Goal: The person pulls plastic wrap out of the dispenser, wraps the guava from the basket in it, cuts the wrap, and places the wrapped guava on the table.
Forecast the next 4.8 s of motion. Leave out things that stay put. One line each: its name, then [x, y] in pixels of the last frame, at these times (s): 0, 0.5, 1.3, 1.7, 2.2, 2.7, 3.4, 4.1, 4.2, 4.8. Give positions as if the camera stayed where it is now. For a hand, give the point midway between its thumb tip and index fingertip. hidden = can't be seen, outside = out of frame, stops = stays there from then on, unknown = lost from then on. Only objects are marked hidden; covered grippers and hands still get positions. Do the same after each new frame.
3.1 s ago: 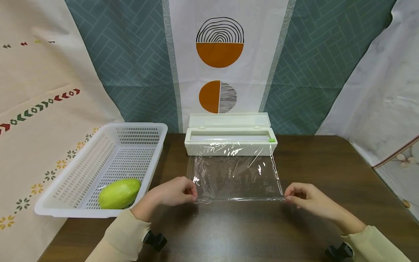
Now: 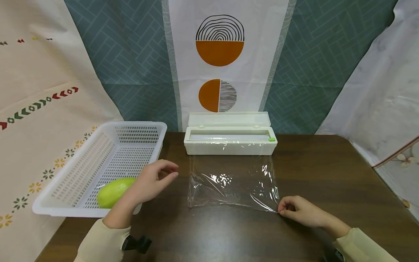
green guava: [117, 191] [117, 191] [117, 191] [117, 191] [117, 191] [119, 195] [117, 193] [118, 186] [118, 185] [124, 177]
left hand: [176, 173] [160, 169] [140, 168] [134, 172] [131, 182] [125, 189] [120, 187] [120, 179] [120, 177] [123, 170]

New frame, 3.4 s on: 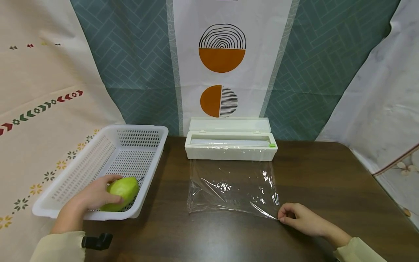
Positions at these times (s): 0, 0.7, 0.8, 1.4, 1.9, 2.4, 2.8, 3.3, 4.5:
green guava: [121, 194] [122, 186] [123, 185] [129, 177] [135, 172] [139, 169] [144, 168] [151, 167] [173, 166]
left hand: [120, 189] [121, 181] [121, 180] [124, 172] [128, 168] [132, 166] [137, 164] [145, 161] [167, 162]

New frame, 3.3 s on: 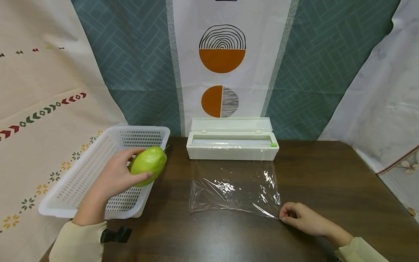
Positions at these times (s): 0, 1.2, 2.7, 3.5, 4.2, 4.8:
green guava: [148, 166] [170, 165] [190, 166] [199, 167] [208, 168] [216, 168]
left hand: [147, 162] [168, 162] [189, 164] [198, 166] [206, 167] [214, 168]

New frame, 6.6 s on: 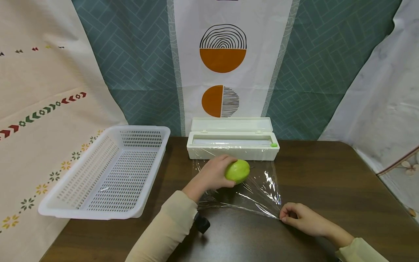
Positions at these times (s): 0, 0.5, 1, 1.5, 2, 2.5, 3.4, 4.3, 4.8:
left hand: [234, 171] [237, 173] [237, 175] [234, 175] [225, 177] [216, 182] [202, 210] [199, 205] [198, 197]
right hand: [281, 221] [281, 220] [280, 218] [280, 215] [281, 215] [280, 214] [282, 211] [283, 209] [284, 202]

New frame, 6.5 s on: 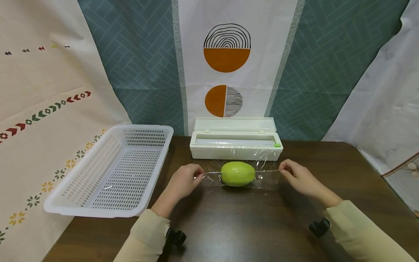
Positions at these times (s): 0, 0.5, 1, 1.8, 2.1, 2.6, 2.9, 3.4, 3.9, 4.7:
clear plastic wrap sheet: [239, 173] [239, 173] [238, 173] [237, 172] [236, 172] [237, 170] [237, 170] [237, 169] [239, 166] [238, 163]
left hand: [200, 176] [200, 175] [201, 175] [201, 172] [212, 172] [233, 178] [233, 177] [232, 175] [233, 174] [232, 169]
right hand: [279, 171] [277, 167] [250, 166] [234, 166] [233, 166] [233, 165] [234, 164] [239, 159] [240, 172] [236, 169]

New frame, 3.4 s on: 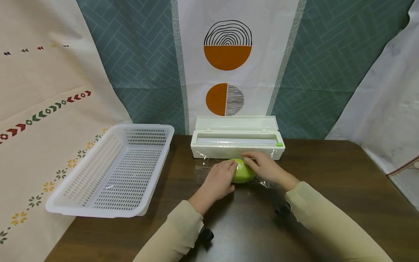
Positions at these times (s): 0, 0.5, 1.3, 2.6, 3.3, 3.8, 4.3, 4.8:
green guava: [239, 171] [240, 169] [240, 165] [241, 166] [242, 169] [242, 172] [242, 175] [243, 179]
left hand: [233, 175] [235, 173] [234, 168] [235, 168] [237, 170] [236, 173] [236, 178] [236, 183]
right hand: [241, 158] [241, 171] [238, 168] [239, 168] [240, 171] [239, 174] [239, 178] [240, 182]

